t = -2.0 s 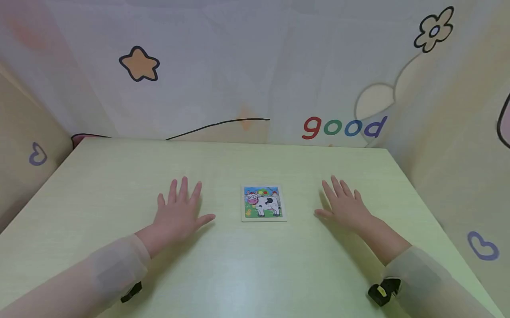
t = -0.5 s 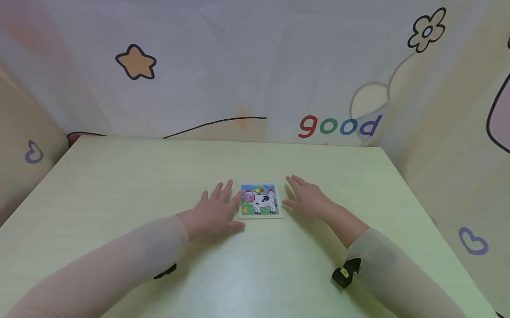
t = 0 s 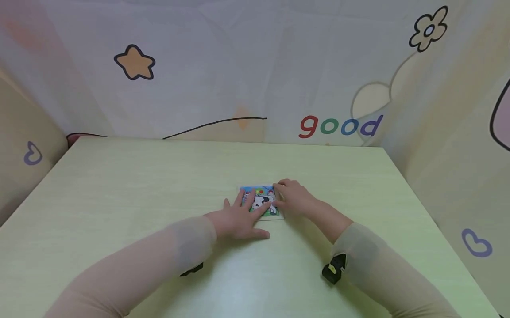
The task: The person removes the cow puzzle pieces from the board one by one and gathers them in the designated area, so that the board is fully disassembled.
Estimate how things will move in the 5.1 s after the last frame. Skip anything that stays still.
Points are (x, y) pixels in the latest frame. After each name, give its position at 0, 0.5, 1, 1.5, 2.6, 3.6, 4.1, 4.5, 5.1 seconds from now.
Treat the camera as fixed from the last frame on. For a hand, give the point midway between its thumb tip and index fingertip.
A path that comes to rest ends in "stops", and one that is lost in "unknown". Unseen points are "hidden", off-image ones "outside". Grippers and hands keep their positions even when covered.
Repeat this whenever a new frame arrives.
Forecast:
blue corner puzzle piece with red roof: (271, 190) (270, 190) (271, 190) (271, 189) (285, 187) (313, 193) (324, 193) (337, 192) (339, 194)
right hand: (274, 192) (273, 193) (273, 193) (274, 191) (288, 182) (315, 188) (324, 189) (335, 188) (338, 189)

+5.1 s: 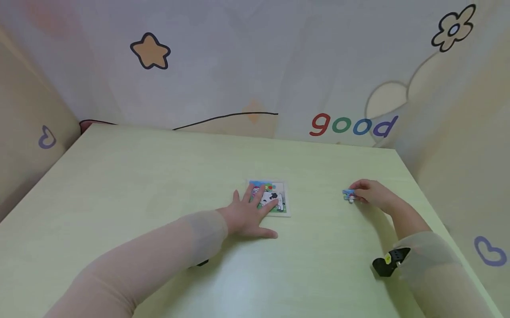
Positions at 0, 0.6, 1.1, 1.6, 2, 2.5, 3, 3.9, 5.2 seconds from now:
blue corner puzzle piece with red roof: (349, 194) (354, 192) (360, 192) (362, 194) stops
blue edge puzzle piece with yellow and green patches: (268, 185) (268, 185) (268, 185) (268, 185) (268, 185) (268, 185) (268, 187) (293, 182) (342, 186)

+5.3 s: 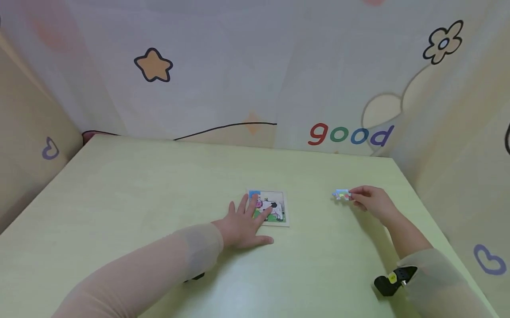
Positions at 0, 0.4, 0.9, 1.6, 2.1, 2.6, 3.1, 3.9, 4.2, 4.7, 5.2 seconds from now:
blue corner puzzle piece with top of cow's head: (254, 193) (254, 193) (254, 193) (254, 193) (254, 193) (254, 193) (254, 193) (256, 193) (264, 190) (284, 189) (307, 188)
right hand: (346, 192) (347, 195) (343, 198) (344, 197) (324, 192) (279, 194) (264, 192) (260, 186) (268, 185) (287, 184) (309, 184)

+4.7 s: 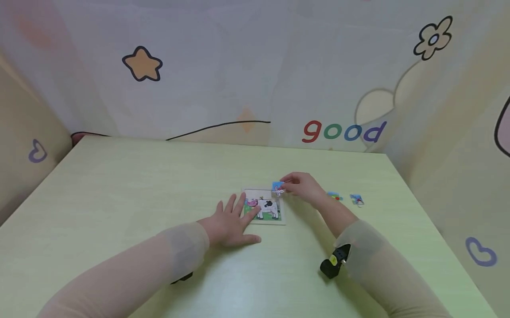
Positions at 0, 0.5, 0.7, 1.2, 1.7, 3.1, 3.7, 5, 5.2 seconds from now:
blue corner puzzle piece with top of cow's head: (278, 187) (301, 186) (306, 188) (309, 193) stops
puzzle piece with large black cow spot: (273, 204) (273, 204) (273, 204) (273, 204) (273, 204) (301, 206) (335, 209) (362, 217) (362, 217)
right hand: (282, 182) (303, 182) (308, 183) (310, 185) (280, 199) (304, 197) (335, 201) unknown

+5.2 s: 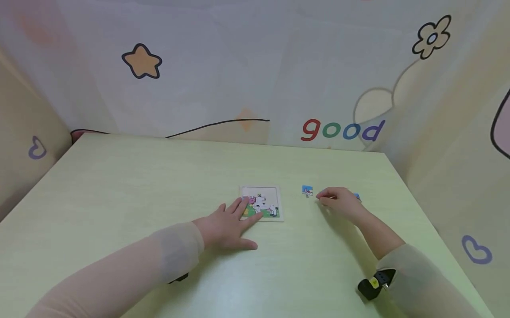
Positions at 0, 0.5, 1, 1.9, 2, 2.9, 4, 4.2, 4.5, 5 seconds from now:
white puzzle piece with cow's body: (261, 202) (261, 202) (261, 202) (298, 200) (303, 201) (335, 209) stops
puzzle piece with pink cow snout: (250, 201) (250, 201) (250, 201) (250, 201) (250, 201) (250, 201) (249, 200) (249, 199) (251, 198) (281, 198)
right hand: (317, 196) (279, 195) (266, 194) (302, 193) (307, 194) (335, 202) (257, 198) (256, 197) (258, 193) (285, 193)

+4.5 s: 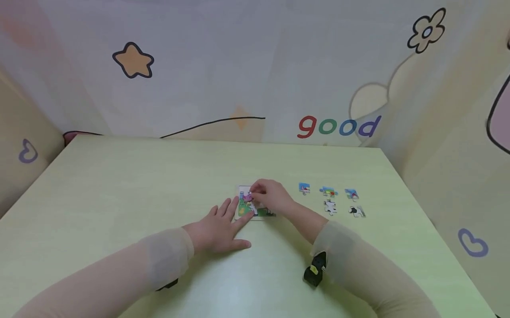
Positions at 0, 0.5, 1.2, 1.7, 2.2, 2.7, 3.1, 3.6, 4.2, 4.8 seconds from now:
puzzle piece with pink cow snout: (247, 197) (278, 196) (308, 205) stops
green corner puzzle piece with cow's hind legs: (270, 213) (270, 213) (270, 213) (270, 213) (270, 213) (270, 209) (276, 207) (297, 206) (307, 209) (326, 211)
right hand: (254, 191) (282, 191) (310, 198) (296, 196) (270, 202) (270, 201) (279, 196) (297, 196) (306, 199) (323, 200)

